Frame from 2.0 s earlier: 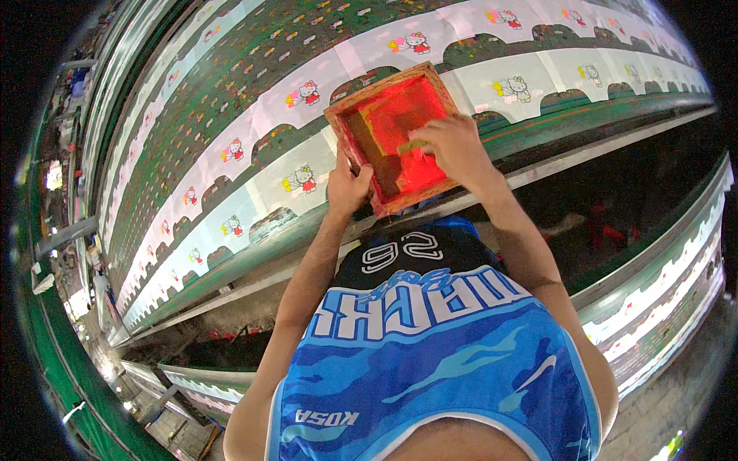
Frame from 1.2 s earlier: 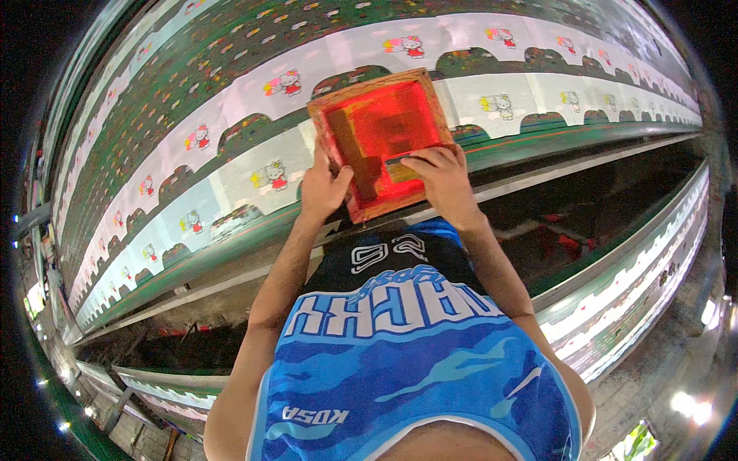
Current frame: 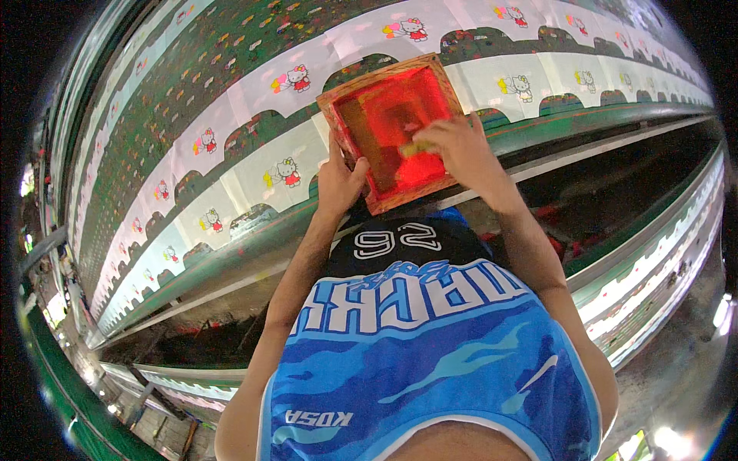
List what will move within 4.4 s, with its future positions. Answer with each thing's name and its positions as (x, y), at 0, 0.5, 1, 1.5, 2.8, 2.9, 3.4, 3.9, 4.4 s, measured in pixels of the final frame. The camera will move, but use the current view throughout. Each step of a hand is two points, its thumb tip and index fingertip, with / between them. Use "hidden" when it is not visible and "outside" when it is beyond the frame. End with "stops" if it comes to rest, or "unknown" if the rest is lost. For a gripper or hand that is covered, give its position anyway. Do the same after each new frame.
wooden printing screen with red mesh: (394, 133) (401, 133) (436, 115) (507, 99) (509, 100) (511, 99) (575, 89) (563, 89) (573, 92)
small yellow squeegee: (421, 148) (429, 151) (462, 146) (530, 126) (531, 124) (533, 125) (591, 115) stops
left hand: (363, 159)/(327, 126) (370, 157)/(334, 129) (400, 142)/(358, 105) (475, 120)/(442, 80) (475, 118)/(441, 82) (476, 118)/(442, 80) (553, 102)/(530, 66) (547, 103)/(521, 68) (557, 104)/(528, 70)
right hand: (432, 145)/(417, 135) (447, 152)/(428, 139) (483, 153)/(463, 137) (544, 134)/(532, 119) (545, 134)/(531, 118) (548, 134)/(534, 118) (601, 123)/(591, 109) (598, 111)/(589, 100) (601, 114)/(589, 102)

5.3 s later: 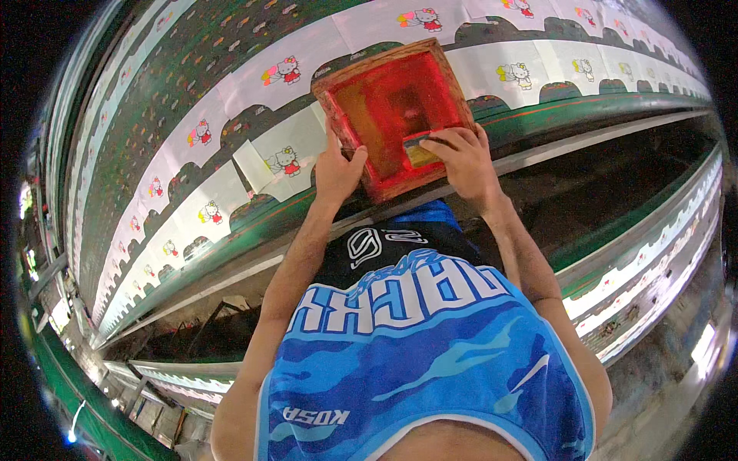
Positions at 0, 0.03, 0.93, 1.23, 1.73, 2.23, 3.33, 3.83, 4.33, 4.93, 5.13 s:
wooden printing screen with red mesh: (395, 119) (397, 119) (405, 114) (404, 115) (461, 91) (503, 82) (504, 86) (556, 72) (572, 74) stops
small yellow squeegee: (424, 150) (425, 150) (413, 93) (428, 138) (482, 122) (524, 110) (531, 109) (573, 98) (590, 99) (578, 69) (591, 98)
left hand: (361, 150)/(324, 113) (361, 149)/(324, 112) (369, 140)/(330, 107) (370, 140)/(333, 108) (422, 116)/(381, 75) (471, 103)/(440, 61) (474, 101)/(438, 67) (530, 85)/(502, 45) (550, 85)/(527, 47) stops
right hand: (447, 156)/(423, 142) (447, 157)/(423, 143) (423, 95)/(409, 87) (448, 142)/(427, 128) (503, 134)/(483, 114) (538, 123)/(525, 103) (546, 115)/(532, 101) (585, 109)/(576, 92) (599, 110)/(591, 94) (587, 74)/(576, 64) (600, 102)/(590, 91)

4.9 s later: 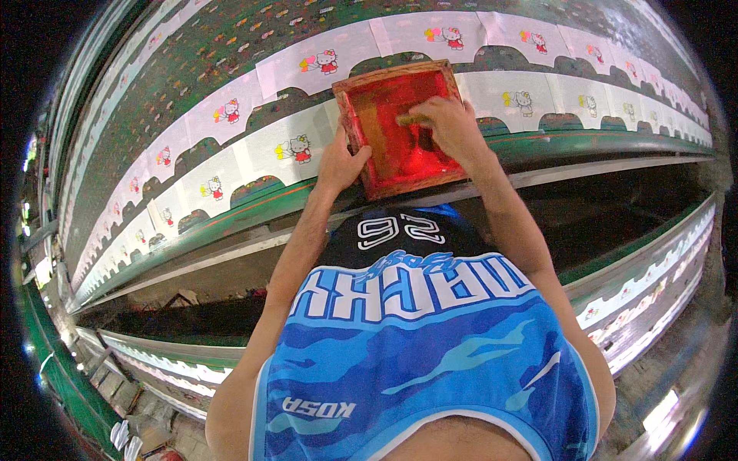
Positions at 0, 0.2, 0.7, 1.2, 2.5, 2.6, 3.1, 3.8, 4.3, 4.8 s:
wooden printing screen with red mesh: (404, 128) (408, 130) (422, 123) (511, 113) (520, 114) (529, 112) (582, 112) (583, 116) (585, 115) (623, 118)
small yellow squeegee: (415, 119) (428, 155) (444, 153) (529, 141) (537, 141) (546, 140) (595, 139) (590, 98) (597, 139) (631, 139)
left hand: (366, 147)/(342, 109) (371, 148)/(346, 109) (387, 143)/(358, 105) (479, 126)/(459, 95) (491, 128)/(466, 97) (501, 126)/(478, 92) (561, 124)/(543, 88) (566, 123)/(548, 86) (564, 124)/(544, 91) (609, 124)/(597, 93)
right hand: (432, 122)/(413, 112) (445, 158)/(426, 146) (466, 164)/(446, 144) (543, 150)/(532, 134) (549, 152)/(539, 134) (558, 151)/(548, 134) (602, 149)/(597, 134) (596, 104)/(589, 95) (604, 146)/(598, 133) (637, 148)/(633, 135)

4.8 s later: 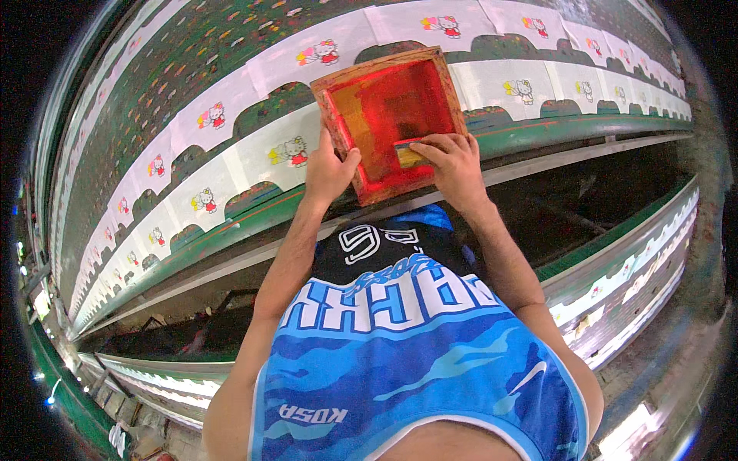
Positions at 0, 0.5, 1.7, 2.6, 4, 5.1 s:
wooden printing screen with red mesh: (390, 124) (408, 120) (440, 109) (496, 101) (573, 98) (576, 100)
small yellow squeegee: (415, 153) (429, 153) (462, 140) (523, 118) (586, 122) (589, 121)
left hand: (354, 150)/(324, 113) (370, 143)/(344, 109) (404, 132)/(376, 93) (472, 118)/(446, 83) (553, 108)/(534, 75) (558, 109)/(534, 80)
right hand: (436, 162)/(414, 145) (447, 160)/(428, 145) (484, 150)/(465, 133) (533, 124)/(522, 111) (593, 129)/(587, 116) (596, 129)/(590, 115)

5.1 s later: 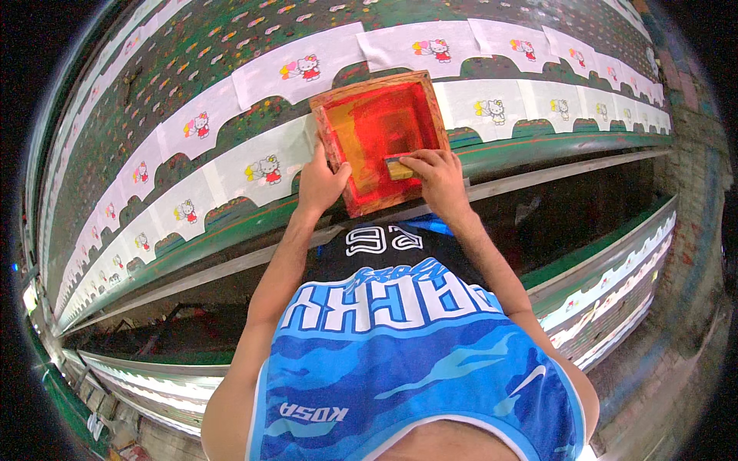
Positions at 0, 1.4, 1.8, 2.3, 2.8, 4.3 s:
wooden printing screen with red mesh: (382, 142) (469, 121) (481, 119) (544, 114) (538, 114) (588, 113)
small yellow squeegee: (405, 166) (487, 126) (499, 144) (557, 136) (554, 125) (596, 133)
left hand: (347, 164)/(318, 133) (443, 136)/(417, 105) (449, 133)/(422, 101) (521, 125)/(504, 92) (520, 124)/(502, 93) (571, 121)/(560, 88)
right hand: (422, 174)/(404, 158) (499, 130)/(487, 118) (517, 153)/(502, 137) (565, 147)/(558, 131) (563, 129)/(554, 118) (601, 141)/(598, 129)

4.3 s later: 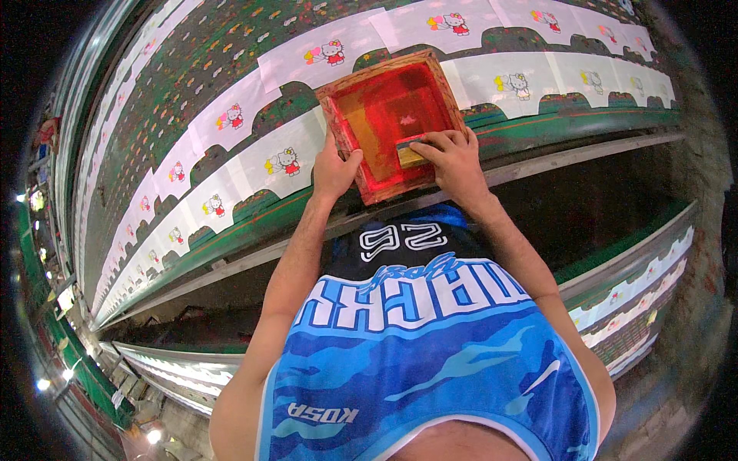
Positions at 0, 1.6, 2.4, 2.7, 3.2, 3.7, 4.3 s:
wooden printing screen with red mesh: (393, 124) (482, 100) (500, 101) (502, 99) (514, 92) (579, 88) (578, 90)
small yellow squeegee: (415, 152) (506, 126) (517, 90) (517, 104) (534, 123) (594, 114) (589, 76)
left hand: (358, 151)/(327, 113) (446, 122)/(414, 83) (472, 116)/(442, 79) (473, 115)/(442, 76) (484, 111)/(454, 73) (557, 102)/(533, 64) (561, 100)/(538, 65)
right hand: (438, 160)/(415, 145) (522, 138)/(506, 119) (529, 95)/(515, 85) (529, 109)/(515, 96) (549, 138)/(537, 116) (604, 125)/(596, 108) (598, 84)/(589, 73)

